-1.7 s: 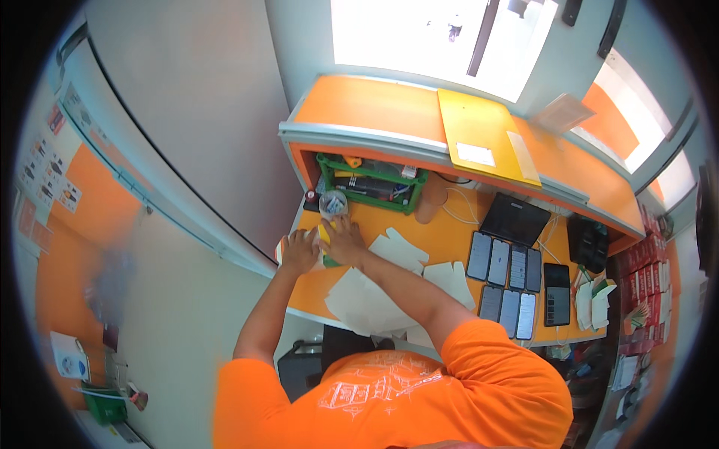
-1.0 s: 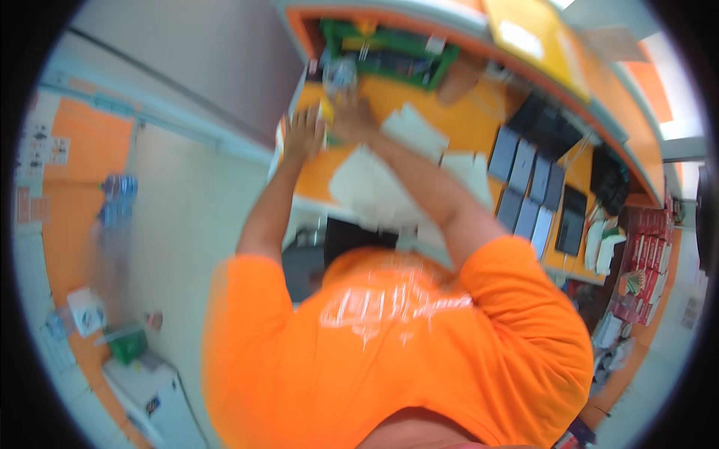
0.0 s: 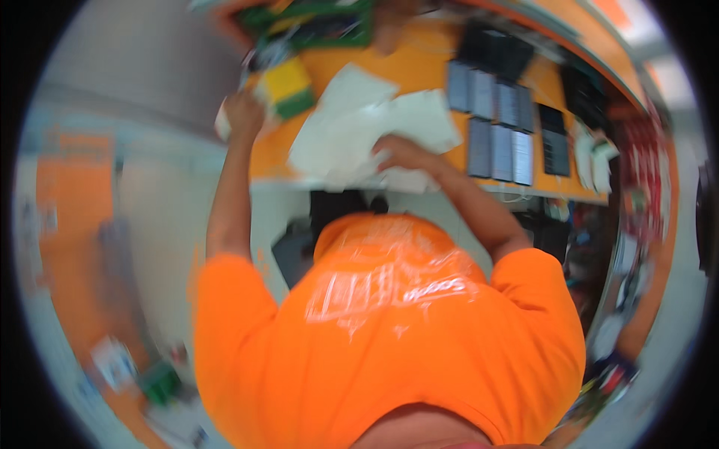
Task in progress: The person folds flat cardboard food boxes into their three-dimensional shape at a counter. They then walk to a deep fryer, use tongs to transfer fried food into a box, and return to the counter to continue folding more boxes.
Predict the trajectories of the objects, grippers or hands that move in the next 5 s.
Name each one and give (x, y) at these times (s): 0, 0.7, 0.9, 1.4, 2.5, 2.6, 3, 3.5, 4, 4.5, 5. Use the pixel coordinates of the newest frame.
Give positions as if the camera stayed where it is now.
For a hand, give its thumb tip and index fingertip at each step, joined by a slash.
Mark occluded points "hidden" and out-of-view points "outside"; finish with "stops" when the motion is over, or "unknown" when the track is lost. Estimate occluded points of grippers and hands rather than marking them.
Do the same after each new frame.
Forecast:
printed cardboard food box: (351, 146) (353, 158) (353, 155) (361, 133) (519, 183) (515, 179) (473, 170) (472, 153) (451, 119) (456, 136) (460, 138)
stack of folded food boxes: (267, 99) (262, 114) stops
left hand: (255, 105)/(251, 100) (354, 169)/(344, 166) (350, 169)/(341, 165) (328, 128)/(316, 119) (459, 121)/(456, 114) (454, 122)/(452, 117) (466, 150)/(468, 143) (415, 124)/(421, 113) (437, 120)/(433, 115) (448, 141)/(447, 131) (447, 145)/(448, 132)
right hand: (377, 174)/(372, 158) (356, 169)/(352, 163) (352, 161)/(348, 156) (357, 115)/(353, 110) (478, 146)/(483, 142) (470, 143)/(475, 140) (470, 158)/(479, 154) (490, 133)/(507, 130) (464, 132)/(472, 124) (473, 145)/(478, 136) (470, 144)/(477, 138)

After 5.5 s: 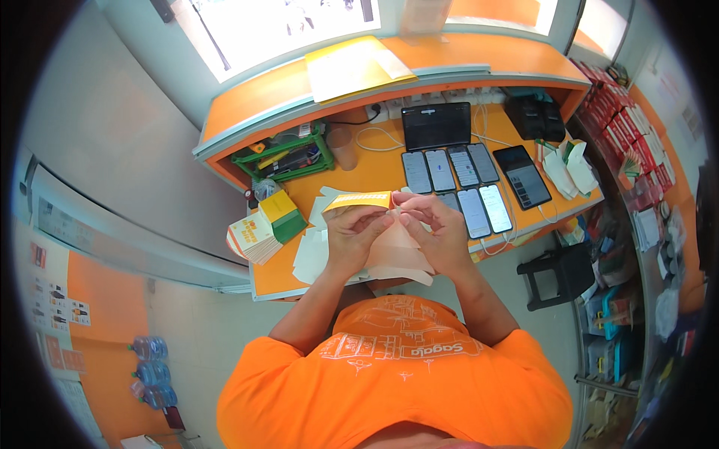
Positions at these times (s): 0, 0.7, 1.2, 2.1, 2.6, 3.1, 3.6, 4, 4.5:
printed cardboard food box: (384, 230) (378, 207) (391, 199) (374, 214) (373, 217) (375, 221) (383, 217) (383, 211) (384, 219)
left hand: (389, 222)/(387, 209) (365, 199)/(364, 191) (404, 231)/(401, 211) (388, 223)/(390, 211) (386, 221)/(387, 210) (387, 217)/(388, 206) (389, 213)/(394, 202) stops
right hand: (402, 220)/(401, 212) (383, 234)/(396, 221) (405, 208)/(408, 205) (403, 218)/(402, 213) (397, 220)/(397, 214) (399, 214)/(402, 210) (403, 209)/(405, 207) (404, 205)/(408, 202) (405, 215)/(405, 210)

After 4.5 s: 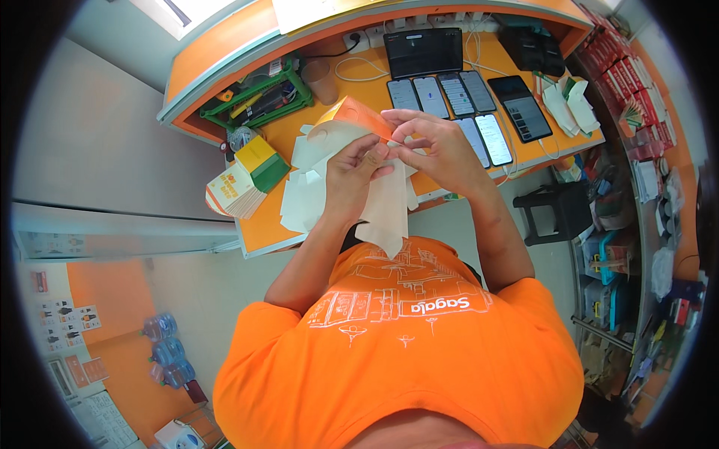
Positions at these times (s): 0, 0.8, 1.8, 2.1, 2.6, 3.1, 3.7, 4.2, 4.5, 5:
printed cardboard food box: (373, 155) (369, 149) (364, 142) (359, 142) (356, 177) (379, 159) (405, 131) (367, 164) (354, 164) (339, 164)
left hand: (381, 146)/(382, 135) (376, 147)/(378, 137) (374, 144)/(374, 133) (363, 137)/(369, 128) (335, 135)/(371, 133) (397, 154)/(403, 146) (406, 116)/(401, 117) (402, 149)/(392, 136) (389, 150)/(385, 140) (374, 150)/(370, 139)
right hand: (397, 149)/(397, 143) (395, 142)/(389, 139) (387, 143)/(386, 139) (393, 150)/(384, 130) (391, 161)/(394, 124) (400, 158)/(422, 128) (449, 140)/(450, 133) (440, 148)/(435, 139) (421, 151)/(415, 143) (393, 164)/(391, 152)

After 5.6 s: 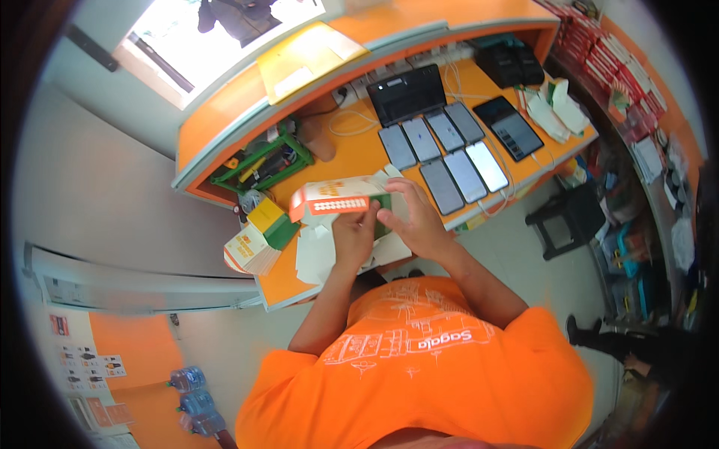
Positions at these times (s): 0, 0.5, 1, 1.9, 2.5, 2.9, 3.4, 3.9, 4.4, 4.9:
printed cardboard food box: (346, 200) (373, 205) (379, 221) (364, 225) (397, 202) (452, 246) (427, 223) (431, 214) (441, 219) (422, 223)
left hand: (378, 209)/(375, 205) (388, 217)/(391, 214) (375, 202)/(373, 196) (363, 198)/(364, 183) (425, 216)/(427, 193) (448, 272)/(457, 247) (385, 194)/(384, 199) (394, 206)/(387, 219) (398, 203)/(393, 217) (399, 221)/(399, 221)
right hand: (381, 214)/(392, 189) (402, 194)/(401, 182) (392, 202)/(389, 193) (382, 213)/(377, 202) (431, 200)/(431, 195) (429, 216)/(430, 208) (423, 229)/(427, 220) (412, 220)/(417, 217) (421, 224)/(421, 219) (404, 227)/(409, 215)

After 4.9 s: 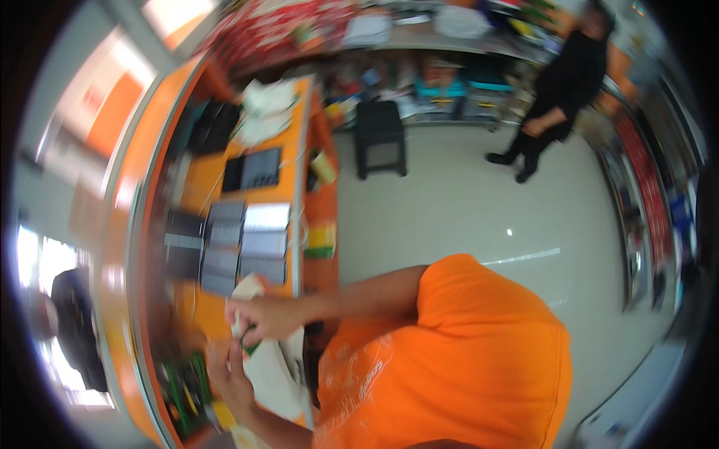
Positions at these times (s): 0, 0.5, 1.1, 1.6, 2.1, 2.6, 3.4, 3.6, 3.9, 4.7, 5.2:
printed cardboard food box: (253, 326) (254, 351) (259, 373) (254, 387) (217, 403) (242, 444) (239, 420) (249, 420) (248, 417) (238, 422) (242, 415)
stack of folded food boxes: (233, 424) (233, 424) (233, 424) (233, 424) (233, 424) (233, 424) (249, 422) (258, 423) (258, 417) (250, 424) (251, 413)
left hand: (237, 345)/(240, 343) (259, 363)/(251, 361) (225, 396)/(231, 385) (212, 403)/(223, 390) (206, 434)/(196, 410) outside/(216, 444) (244, 446)/outside (251, 445)/outside (249, 447)/outside (254, 433)/(233, 440) (261, 421)/(237, 428)
right hand: (248, 340)/(242, 331) (263, 359)/(261, 361) (206, 373)/(224, 362) (201, 374)/(218, 369) (221, 386)/(234, 388) (266, 430)/(230, 440) (240, 406)/(219, 417) (253, 420)/(224, 423) (197, 310)/(198, 301) (237, 416)/(217, 407) (236, 412)/(219, 404)

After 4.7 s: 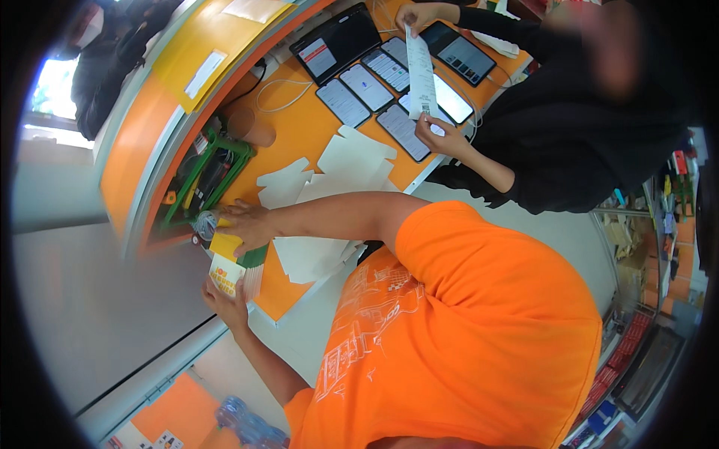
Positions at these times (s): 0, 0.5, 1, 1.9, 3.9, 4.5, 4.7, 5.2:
stack of folded food boxes: (245, 271) (252, 255) (254, 264) (249, 265) hidden hidden hidden hidden
open food box with sauce packet: hidden hidden hidden hidden (681, 257) (676, 252) (678, 269) (638, 372)
left hand: (239, 282)/(208, 277) (252, 271)/(219, 263) (233, 263)/(225, 260) (233, 263)/(221, 264) (648, 279)/(646, 277) (668, 245)/(665, 240) (670, 258)/(668, 255) (636, 356)/(636, 355)
right hand: (239, 255)/(220, 231) (234, 246)/(219, 226) (234, 255)/(220, 231) (221, 264)/(208, 239) (586, 329)/(580, 327) (601, 346)/(597, 346) (596, 349)/(591, 349) (589, 368)/(592, 362)

